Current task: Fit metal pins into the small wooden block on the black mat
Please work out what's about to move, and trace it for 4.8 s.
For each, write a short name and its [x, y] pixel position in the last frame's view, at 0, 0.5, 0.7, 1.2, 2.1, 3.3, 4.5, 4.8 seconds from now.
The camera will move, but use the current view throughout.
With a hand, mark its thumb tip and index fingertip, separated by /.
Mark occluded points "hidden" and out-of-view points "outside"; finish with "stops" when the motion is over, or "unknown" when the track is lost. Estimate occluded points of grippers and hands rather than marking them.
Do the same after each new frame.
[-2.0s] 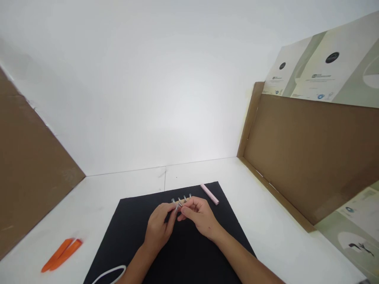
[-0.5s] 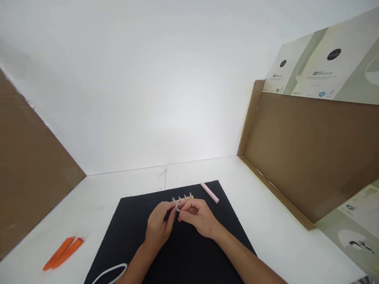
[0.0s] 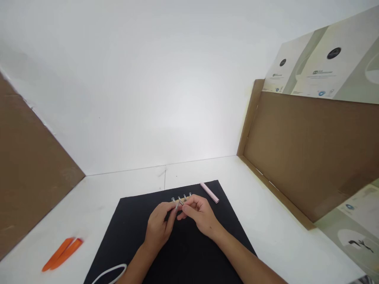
metal pin with nail tip: [176, 207] [176, 208] [176, 207] [176, 207] [176, 206] [168, 202] [166, 200] [168, 198]
small thin stick tool: [182, 204] [179, 210] [182, 204] [180, 210] [181, 204] [186, 196] stops
left hand: [174, 210]/[178, 207] [174, 209]/[178, 206] [174, 209]/[178, 206] [174, 209]/[178, 206] [174, 209]/[179, 205] [168, 203]/[169, 203] [168, 206]/[165, 211] [180, 215]/[177, 204]
right hand: [183, 207]/[185, 210] [181, 215]/[183, 215] [182, 207]/[183, 209] [181, 213]/[184, 215] [182, 207]/[184, 209] [187, 199]/[188, 203] stops

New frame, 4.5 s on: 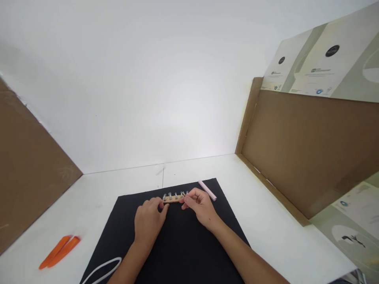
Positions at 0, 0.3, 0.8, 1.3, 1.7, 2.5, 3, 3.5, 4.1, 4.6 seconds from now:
metal pin with nail tip: [170, 196] [170, 196] [170, 196] [170, 196] [173, 197] [172, 199] stops
small thin stick tool: [184, 194] [184, 193] [187, 189] [194, 186] [194, 184] [185, 195] [179, 201] [180, 199] [178, 204] [176, 206]
left hand: [166, 203]/[162, 208] [177, 212]/[175, 201] [178, 208]/[175, 195] [175, 207]/[175, 196] [177, 204]/[176, 201] [174, 201]/[178, 198] stops
right hand: [185, 196]/[186, 200] [184, 196]/[186, 200] [187, 191]/[188, 196] [193, 185]/[193, 191] [196, 184]/[192, 192] [186, 195]/[183, 202] [182, 201]/[177, 206] [182, 199]/[179, 204] [181, 203]/[176, 208] [179, 206]/[177, 212]

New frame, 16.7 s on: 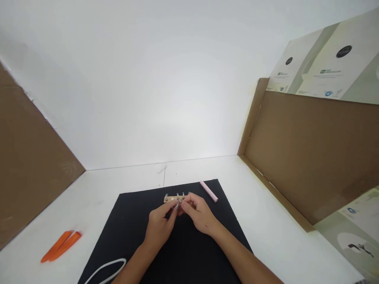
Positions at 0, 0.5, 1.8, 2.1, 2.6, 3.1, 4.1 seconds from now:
metal pin with nail tip: [178, 204] [177, 204] [171, 198] [175, 195] stops
small thin stick tool: [181, 202] [181, 203] [187, 192] [193, 185] stops
left hand: [177, 205]/[182, 201] [177, 205]/[181, 200] [169, 198]/[170, 197] [173, 195]/[173, 194] [171, 195]/[169, 188] [178, 212]/[180, 206] [180, 207]/[180, 194]
right hand: [182, 202]/[182, 207] [182, 202]/[181, 207] [188, 192]/[188, 198] [193, 186]/[193, 192] stops

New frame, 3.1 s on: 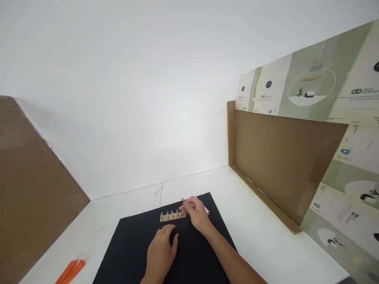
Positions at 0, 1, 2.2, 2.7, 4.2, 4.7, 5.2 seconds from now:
small thin stick tool: [183, 200] [182, 202] [180, 204] [174, 210] [174, 213] stops
left hand: [173, 231]/[175, 225] [175, 226]/[175, 213] [173, 214]/[174, 213] [171, 214]/[174, 214] [174, 216]/[176, 216] stops
right hand: [184, 200]/[184, 206] [183, 201]/[183, 207] [180, 204]/[181, 210] [176, 212]/[177, 216] [175, 214]/[176, 218] stops

